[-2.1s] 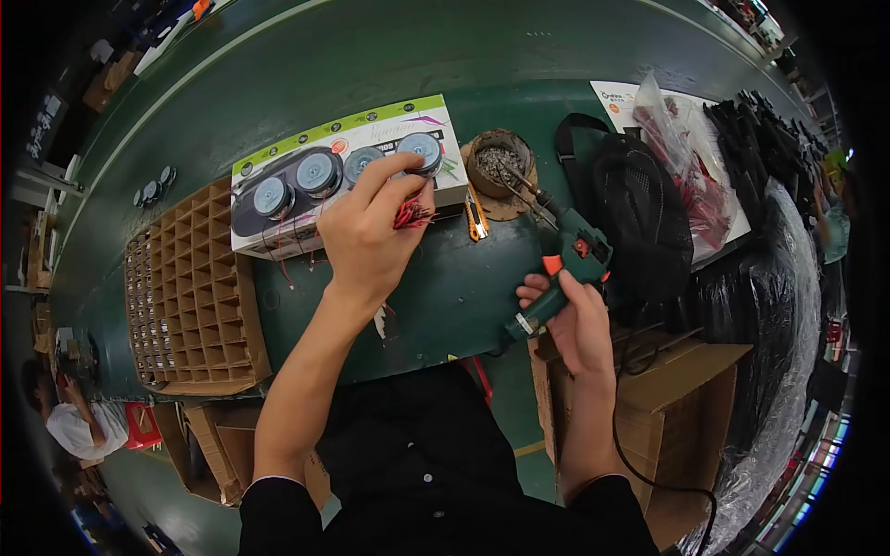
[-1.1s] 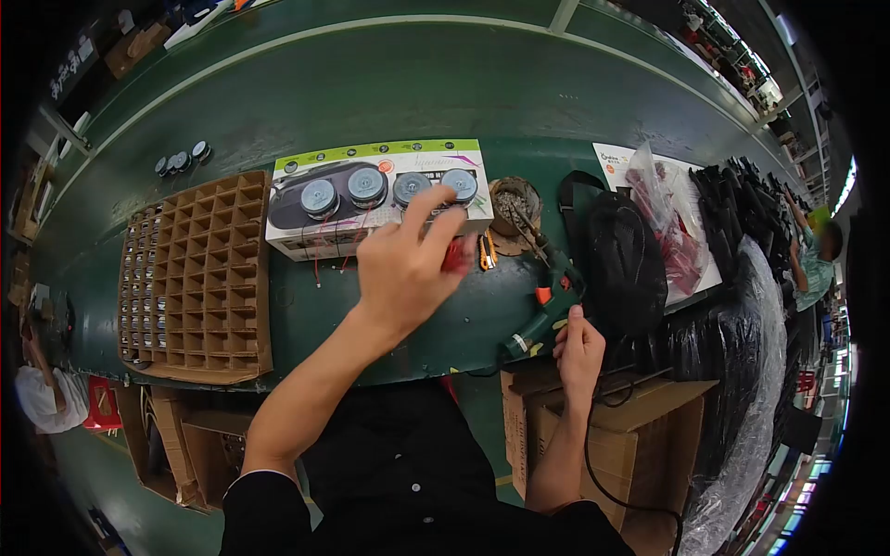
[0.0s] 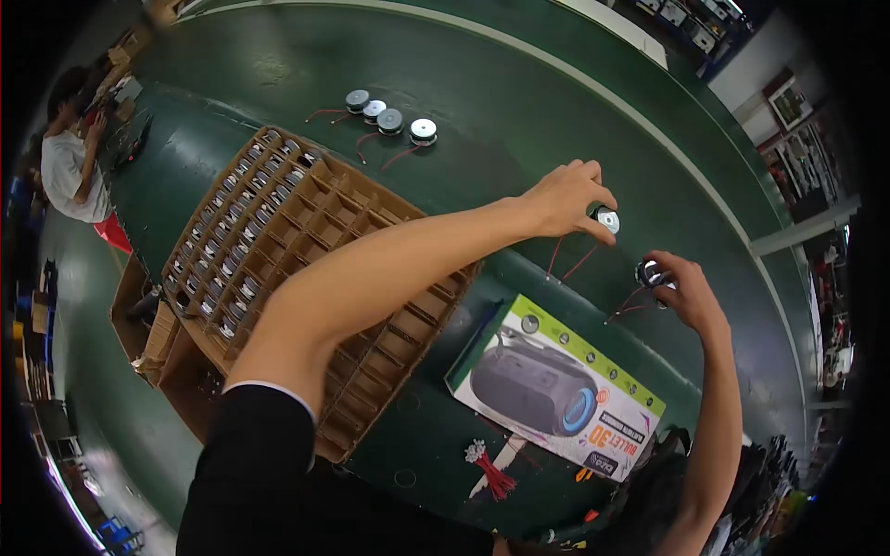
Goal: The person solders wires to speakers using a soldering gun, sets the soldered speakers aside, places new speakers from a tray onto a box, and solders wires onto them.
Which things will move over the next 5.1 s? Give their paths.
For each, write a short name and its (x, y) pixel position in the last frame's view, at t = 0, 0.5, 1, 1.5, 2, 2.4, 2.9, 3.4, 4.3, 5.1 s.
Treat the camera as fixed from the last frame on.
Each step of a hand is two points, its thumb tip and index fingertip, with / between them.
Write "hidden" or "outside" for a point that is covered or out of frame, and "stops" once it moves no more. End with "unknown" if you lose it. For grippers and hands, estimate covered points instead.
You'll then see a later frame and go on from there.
small round speaker: (597, 213) (628, 225) stops
small round speaker: (608, 221) (650, 239) stops
small round speaker: (649, 272) (693, 300) stops
small round speaker: (665, 285) (679, 285) (690, 284) stops
small round speaker: hidden hidden (227, 323) (202, 318) (184, 306) (168, 312) (313, 346) hidden hidden hidden
small round speaker: hidden hidden hidden hidden hidden (188, 293) (385, 348) (573, 410) (573, 407) (609, 443)
small round speaker: hidden hidden hidden hidden hidden hidden (491, 399) (610, 455) (609, 432) hidden
small round speaker: hidden hidden hidden hidden hidden hidden (530, 451) (636, 471) hidden (641, 447)
left hand: (608, 245)/(608, 210) (463, 248)/(456, 228) (224, 333)/(216, 328) (180, 317)/(185, 317) (187, 317)/(174, 299) (179, 317)/(162, 302) (345, 387)/(365, 316) (555, 440)/(600, 414) (568, 451)/(620, 382) (633, 473)/(651, 432)
right hand: (663, 293)/(652, 259) (613, 259)/(607, 237) (248, 282)/(245, 274) (252, 283)/(251, 276) (213, 299)/(215, 285) (243, 303)/(241, 297) (521, 429)/(539, 336) (622, 469)/(655, 451) (584, 447)/(623, 410) (664, 480)/(691, 447)

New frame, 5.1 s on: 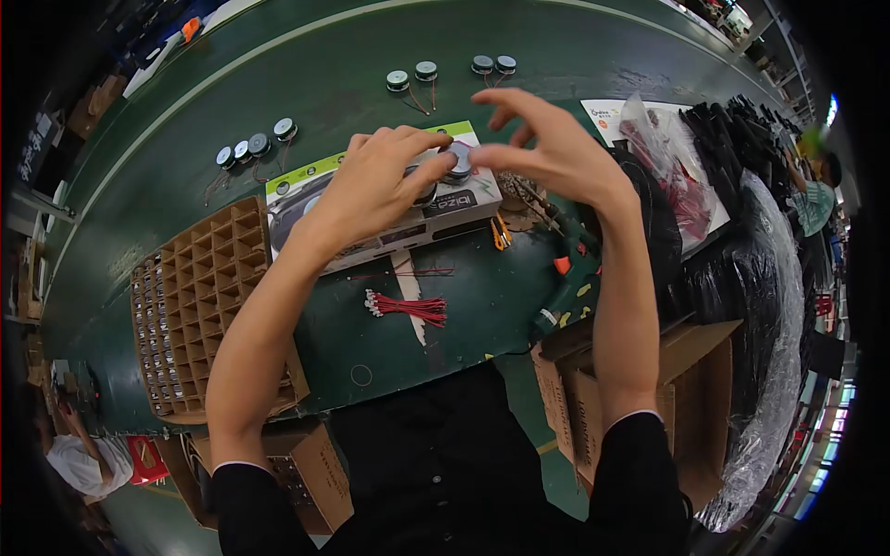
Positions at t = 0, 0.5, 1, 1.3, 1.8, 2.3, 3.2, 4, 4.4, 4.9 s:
green soldering gun: (580, 257) (583, 251) (594, 259) (612, 259) (536, 303) (503, 309) (532, 298) (452, 248) (485, 287) (460, 310)
bundle of red and black wires: (406, 307) (406, 307) (406, 307) (423, 320) (374, 319) (337, 316) (334, 304) (326, 334) (307, 263) (289, 258)
small round speaker: (421, 186) (401, 190) (381, 195) (369, 198) stops
red and black wire lead: hidden hidden hidden hidden hidden hidden (413, 303) (386, 318) hidden hidden
left hand: (452, 176)/(440, 142) (479, 167)/(464, 131) (487, 175)/(477, 136) (400, 325)/(410, 302) (338, 278)/(392, 249) (300, 272)/(340, 287) (369, 275)/(389, 265) (380, 313)/(377, 298) (313, 250)/(307, 240) (300, 251)/(299, 243)
right hand: (483, 147)/(487, 109) (557, 279)/(587, 282) (574, 276)/(567, 277) (584, 283)/(582, 272) (442, 342)/(485, 297) (413, 347)/(432, 319) (449, 324)/(497, 280) (395, 296)/(417, 239) (465, 312)/(467, 279) (437, 334)/(438, 317)

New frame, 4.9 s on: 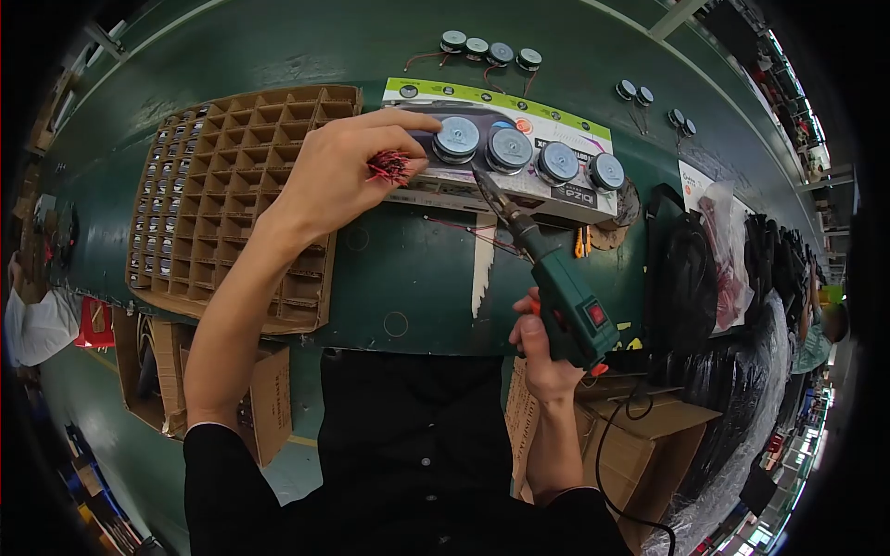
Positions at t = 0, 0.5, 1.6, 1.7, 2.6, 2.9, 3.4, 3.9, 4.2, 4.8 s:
green soldering gun: (572, 303) (532, 289) (551, 293) (551, 288) (565, 296) (574, 290) (567, 284) (561, 262) (573, 269) (580, 285)
bundle of red and black wires: (391, 167) (393, 169) (401, 167) (401, 167) (400, 165) (402, 164) (404, 164) (381, 173) (403, 179) (404, 180)
right hand: (522, 315)/(526, 298) (491, 299)/(505, 286) (503, 308)/(511, 284) (499, 302)/(508, 281) (509, 315)/(520, 283) (532, 308)/(524, 288) (530, 296)/(517, 290) (555, 282)/(522, 275) (563, 293)/(532, 284) (544, 297)/(535, 282)

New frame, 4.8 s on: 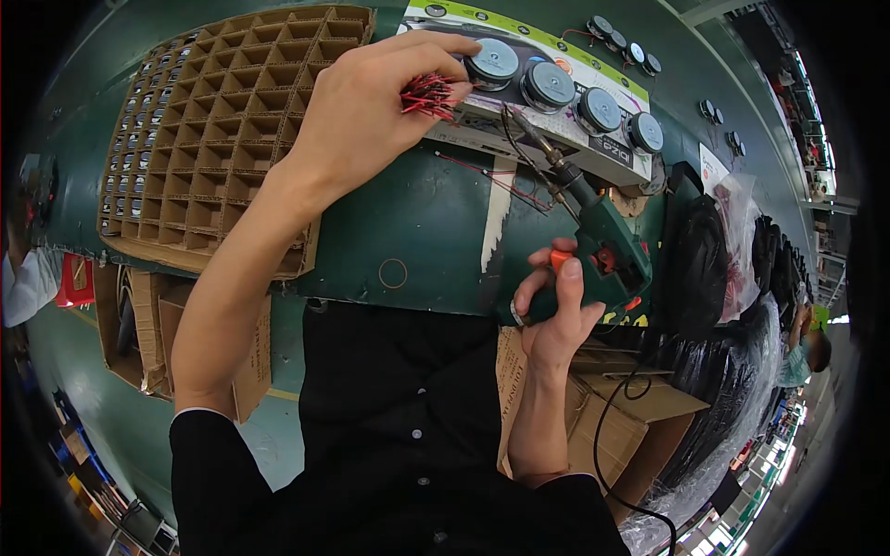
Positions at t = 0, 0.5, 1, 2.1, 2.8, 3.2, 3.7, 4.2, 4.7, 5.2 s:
green soldering gun: (612, 250) (601, 226) (606, 221) (651, 281) (619, 299) (678, 305) (681, 247) (673, 261) (628, 274) (636, 254)
bundle of red and black wires: (428, 96) (445, 103) (451, 103) (465, 107) (442, 227) (436, 228) (480, 216) (517, 287) (486, 132) (492, 126)
left hand: (454, 91)/(452, 75) (468, 93)/(461, 81) (473, 94)/(466, 81) (481, 95)/(476, 85) (417, 134)/(501, 175) (507, 195)/(510, 198) (549, 232)/(555, 214) (542, 244)/(564, 219) (502, 109)/(505, 99) (504, 103)/(509, 96)
right hand: (572, 257)/(559, 239) (577, 240)/(545, 225) (581, 233)/(549, 233) (620, 299)/(598, 248) (508, 284)/(564, 261) (575, 277)/(634, 264) (575, 256)/(632, 209) (581, 241)/(617, 219) (582, 284)/(583, 254) (589, 264)/(575, 259)

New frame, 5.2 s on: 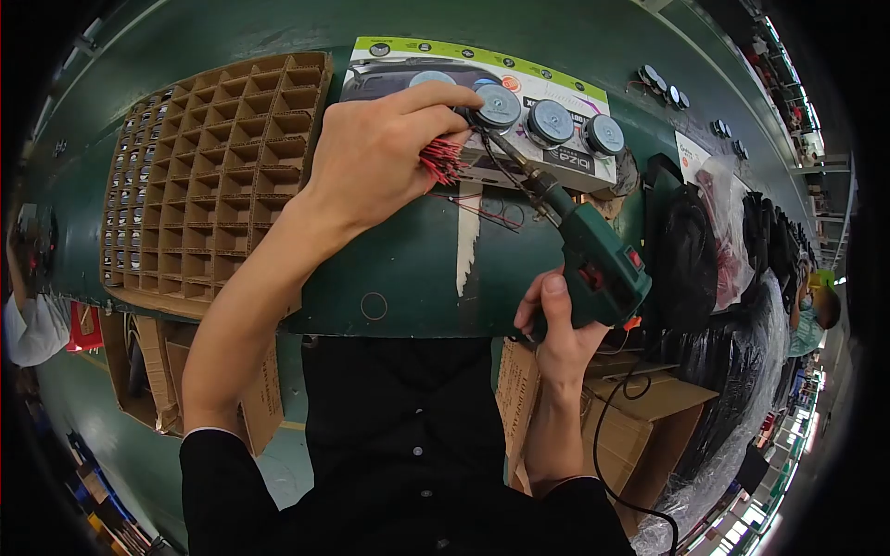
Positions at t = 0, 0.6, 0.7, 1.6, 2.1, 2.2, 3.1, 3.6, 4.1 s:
green soldering gun: (602, 261) (623, 291) (615, 292) (617, 264) (629, 258) (625, 260) (651, 292) (609, 290) (677, 321)
bundle of red and black wires: (441, 158) (446, 155) (448, 154) (457, 167) (468, 161) (469, 159) (472, 160) (438, 255) (400, 268)
left hand: (450, 134)/(454, 126) (454, 133)/(453, 127) (454, 131)/(451, 127) (472, 145)/(476, 129) (485, 146)/(482, 135) (488, 144)/(484, 133) (487, 143)/(482, 134) (476, 173)/(518, 175) (450, 208)/(459, 216)
right hand: (553, 278)/(542, 274) (575, 308)/(569, 282) (570, 307)/(567, 278) (582, 277)/(568, 262) (597, 272)/(570, 266) (593, 274)/(565, 276) (624, 309)/(594, 285) (516, 302)/(561, 264) (593, 290)/(634, 277)

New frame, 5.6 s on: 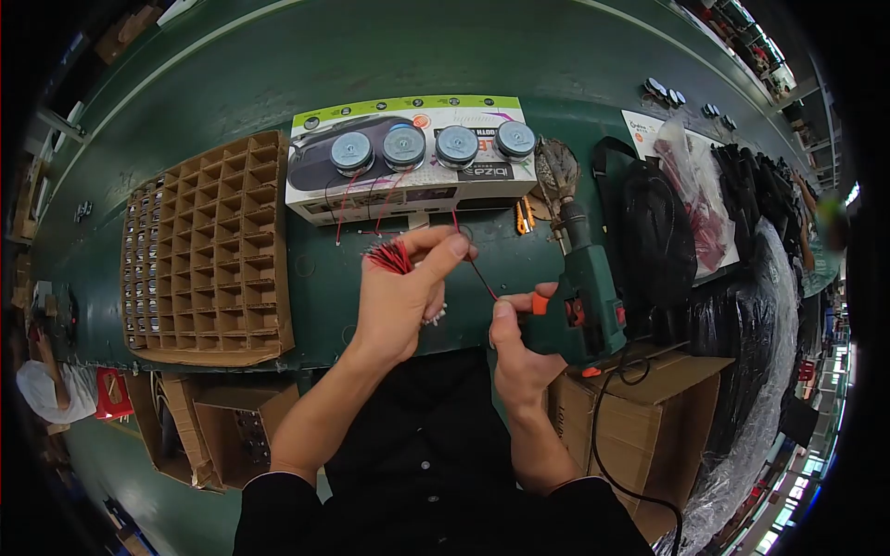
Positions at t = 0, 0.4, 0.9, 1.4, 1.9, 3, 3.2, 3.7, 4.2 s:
green soldering gun: (588, 299) (575, 228) (567, 207) (449, 112) (580, 276) (599, 278) (597, 283) (591, 257) (594, 250)
bundle of red and black wires: (392, 260) (411, 269) (385, 269) (339, 224) (410, 209) (420, 208) (418, 207) (407, 216) (438, 204)
red and black wire lead: (477, 270) (478, 259) (467, 268) (407, 232) hidden hidden hidden hidden hidden
left hand: (456, 241)/(460, 239) (466, 279)/(469, 262) (451, 263)/(455, 253) (397, 205)/(396, 191) (428, 184)/(427, 175) (429, 178)/(428, 172) (431, 177)/(429, 171) (440, 189)/(440, 172) (453, 187)/(452, 175)
right hand: (497, 309)/(536, 286) (494, 268)/(527, 218) (482, 247)/(493, 222) (456, 157)/(471, 104) (536, 291)/(540, 273) (562, 296)/(550, 282) (563, 303)/(554, 282) (554, 277)/(549, 264) (561, 268)/(553, 260)

